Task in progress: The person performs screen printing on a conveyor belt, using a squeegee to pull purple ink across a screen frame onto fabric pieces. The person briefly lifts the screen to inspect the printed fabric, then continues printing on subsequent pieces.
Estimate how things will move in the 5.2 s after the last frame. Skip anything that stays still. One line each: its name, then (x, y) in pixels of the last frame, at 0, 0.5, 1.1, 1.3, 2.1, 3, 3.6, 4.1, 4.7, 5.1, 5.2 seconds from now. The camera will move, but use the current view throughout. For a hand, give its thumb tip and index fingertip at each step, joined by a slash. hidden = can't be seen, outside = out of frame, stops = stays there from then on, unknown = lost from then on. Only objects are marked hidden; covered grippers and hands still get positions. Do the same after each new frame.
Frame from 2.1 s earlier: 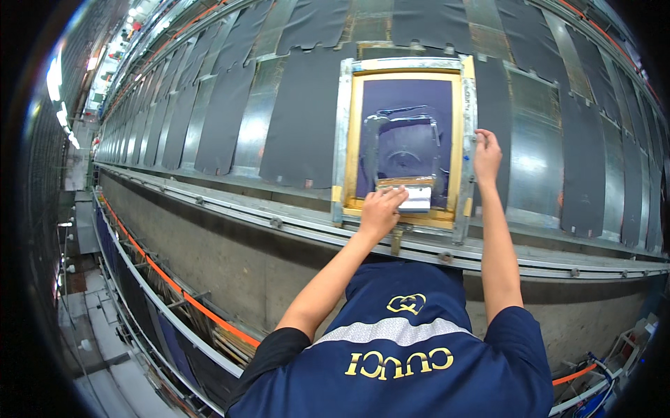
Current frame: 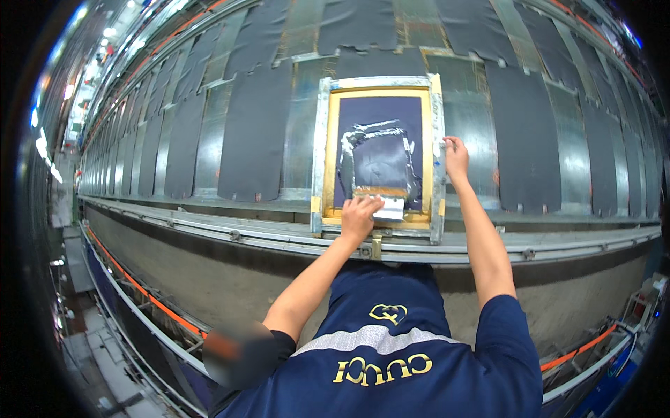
yellow-edged screen printing frame: (379, 153) (276, 149) (259, 157) (259, 156) (262, 156) (182, 161) (188, 163) (188, 164) (191, 163) (155, 167) (152, 168)
metal-handled squeegee: (381, 205) (282, 194) (252, 186) (256, 148) (255, 179) (182, 195) (184, 163) (181, 177) (180, 194) (153, 193) (149, 195)
left hand: (370, 210)/(381, 202) (274, 202)/(282, 189) (244, 194)/(251, 185) (247, 156)/(253, 150) (249, 181)/(256, 177) (178, 203)/(180, 194) (180, 168)/(182, 162) (178, 177)/(180, 173) (177, 200)/(179, 193) (152, 200)/(152, 192) (148, 202)/(149, 194)
right hand: (449, 139)/(446, 137) (335, 133)/(336, 132) (310, 145)/(312, 145) (309, 144)/(311, 144) (312, 143)/(314, 142) (205, 152)/(208, 151) (211, 154)/(215, 154) (210, 154)/(213, 153) (209, 148)/(212, 147) (168, 158)/(171, 156) (164, 161)/(167, 160)

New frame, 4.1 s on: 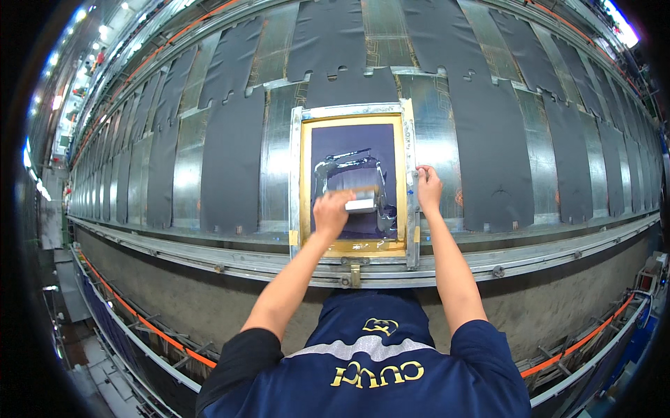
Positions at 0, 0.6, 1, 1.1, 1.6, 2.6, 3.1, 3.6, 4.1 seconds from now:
yellow-edged screen printing frame: (354, 180) (353, 178) (255, 182) (241, 185) (238, 187) (240, 187) (214, 185) (161, 193) (165, 195)
metal-handled squeegee: (356, 201) (356, 230) (260, 228) (243, 230) (232, 234) (236, 194) (212, 231) (162, 227) (160, 208)
left hand: (342, 202)/(354, 195) (344, 240)/(355, 227) (254, 240)/(259, 227) (238, 242)/(243, 229) (226, 240)/(231, 231) (228, 196)/(234, 193) (208, 241)/(209, 229) (161, 235)/(161, 226) (157, 210)/(159, 205)
right hand: (421, 168)/(420, 168) (424, 160)/(421, 159) (313, 167)/(314, 165) (293, 172)/(295, 171) (285, 174)/(287, 174) (287, 175)/(289, 174) (249, 167)/(252, 166) (182, 184)/(185, 183) (184, 185)/(188, 185)

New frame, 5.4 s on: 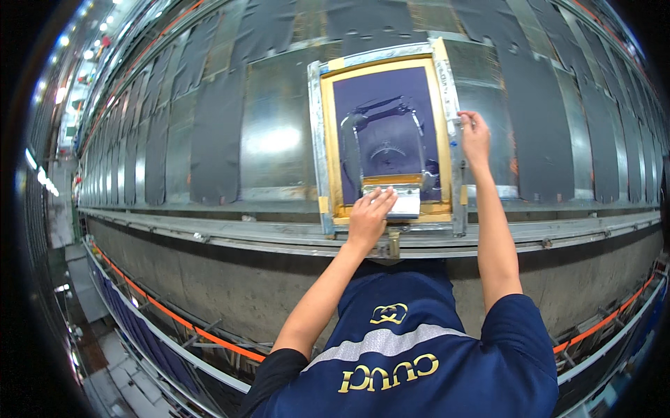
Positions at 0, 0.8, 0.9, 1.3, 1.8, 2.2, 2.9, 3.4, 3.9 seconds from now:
yellow-edged screen printing frame: (385, 136) (209, 166) (208, 167) (217, 169) (221, 170) (224, 168) (185, 171) (148, 174) (155, 174)
metal-handled squeegee: (394, 199) (214, 210) (212, 212) (213, 195) (214, 200) (215, 166) (182, 207) (154, 206) (156, 184)
left hand: (381, 211)/(394, 195) (210, 222)/(211, 209) (208, 225)/(209, 212) (206, 203)/(210, 194) (209, 202)/(213, 195) (209, 172)/(214, 166) (180, 218)/(180, 207) (149, 214)/(150, 206) (150, 189)/(153, 181)
right hand: (463, 116)/(460, 116) (248, 151)/(249, 150) (247, 151)/(248, 150) (254, 152)/(257, 152) (258, 153)/(261, 153) (262, 152)/(265, 152) (201, 154)/(205, 153) (163, 167)/(165, 166) (170, 165)/(172, 165)

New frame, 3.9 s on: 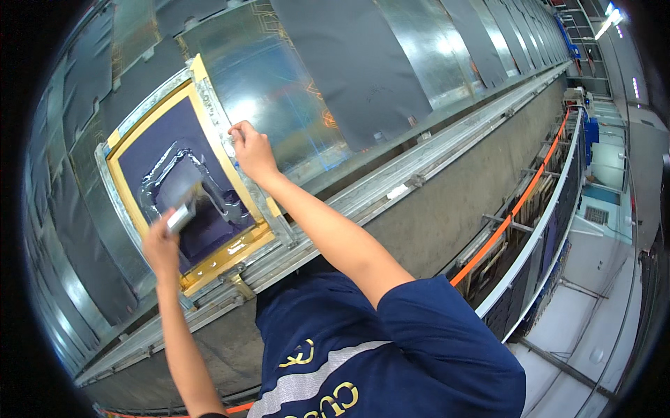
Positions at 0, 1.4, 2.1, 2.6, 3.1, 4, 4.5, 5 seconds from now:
yellow-edged screen printing frame: (186, 180) (154, 203) (97, 272) (101, 252) (99, 244) stops
metal-handled squeegee: (182, 211) (197, 263) (132, 316) (130, 319) (128, 325) stops
left hand: (171, 233)/(173, 210) (203, 283)/(193, 263) (136, 335)/(129, 320) (128, 333)/(124, 320) stops
right hand: (236, 132)/(236, 132) (202, 135)/(202, 133) (115, 251)/(115, 244) (116, 258)/(115, 247) (115, 258)/(114, 250) (113, 256)/(113, 249) (116, 257)/(115, 250) (118, 259)/(116, 252)

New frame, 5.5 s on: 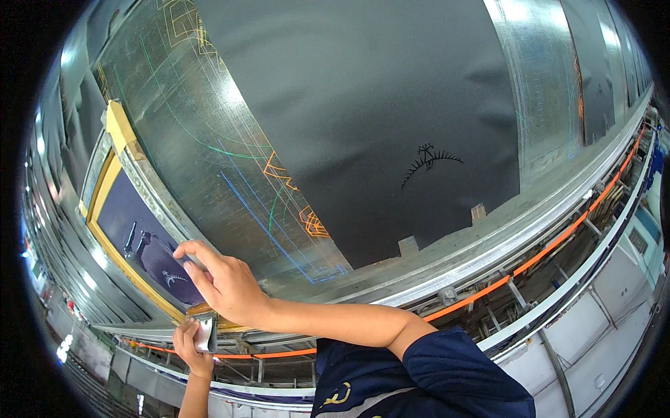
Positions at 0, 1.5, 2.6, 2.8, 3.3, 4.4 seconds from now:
yellow-edged screen printing frame: (149, 240) (164, 257) (166, 257) (166, 257) (179, 247) (124, 283)
metal-handled squeegee: (203, 332) (144, 276) (204, 299) (150, 251) (219, 306) (161, 328)
left hand: (206, 337)/(196, 324) (158, 284)/(154, 284) (199, 301)/(200, 295) (147, 261)/(146, 252) (219, 310)/(219, 308) (163, 331)/(160, 328)
right hand: (191, 267)/(184, 253) (205, 213)/(201, 201) (206, 211)/(208, 199) (204, 212)/(207, 198) (213, 196)/(213, 183) (125, 270)/(127, 264)

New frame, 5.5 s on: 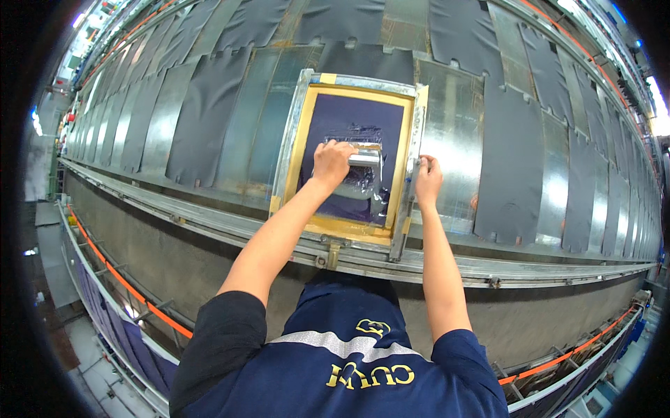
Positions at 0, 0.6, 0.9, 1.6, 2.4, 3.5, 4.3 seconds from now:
yellow-edged screen printing frame: (351, 159) (315, 143) (230, 142) (217, 145) (220, 144) (149, 141) (153, 143)
metal-handled squeegee: (358, 157) (316, 204) (223, 189) (206, 169) (213, 133) (141, 173) (146, 135)
left hand: (348, 155)/(355, 155) (304, 215)/(316, 202) (217, 197)/(223, 185) (199, 171)/(206, 167) (206, 132)/(212, 131) (139, 179)/(141, 170) (142, 138)/(144, 133)
right hand: (425, 159)/(424, 158) (397, 134)/(395, 132) (282, 132)/(284, 131) (261, 137)/(263, 136) (263, 135)/(266, 135) (167, 133)/(170, 133) (170, 135)/(173, 135)

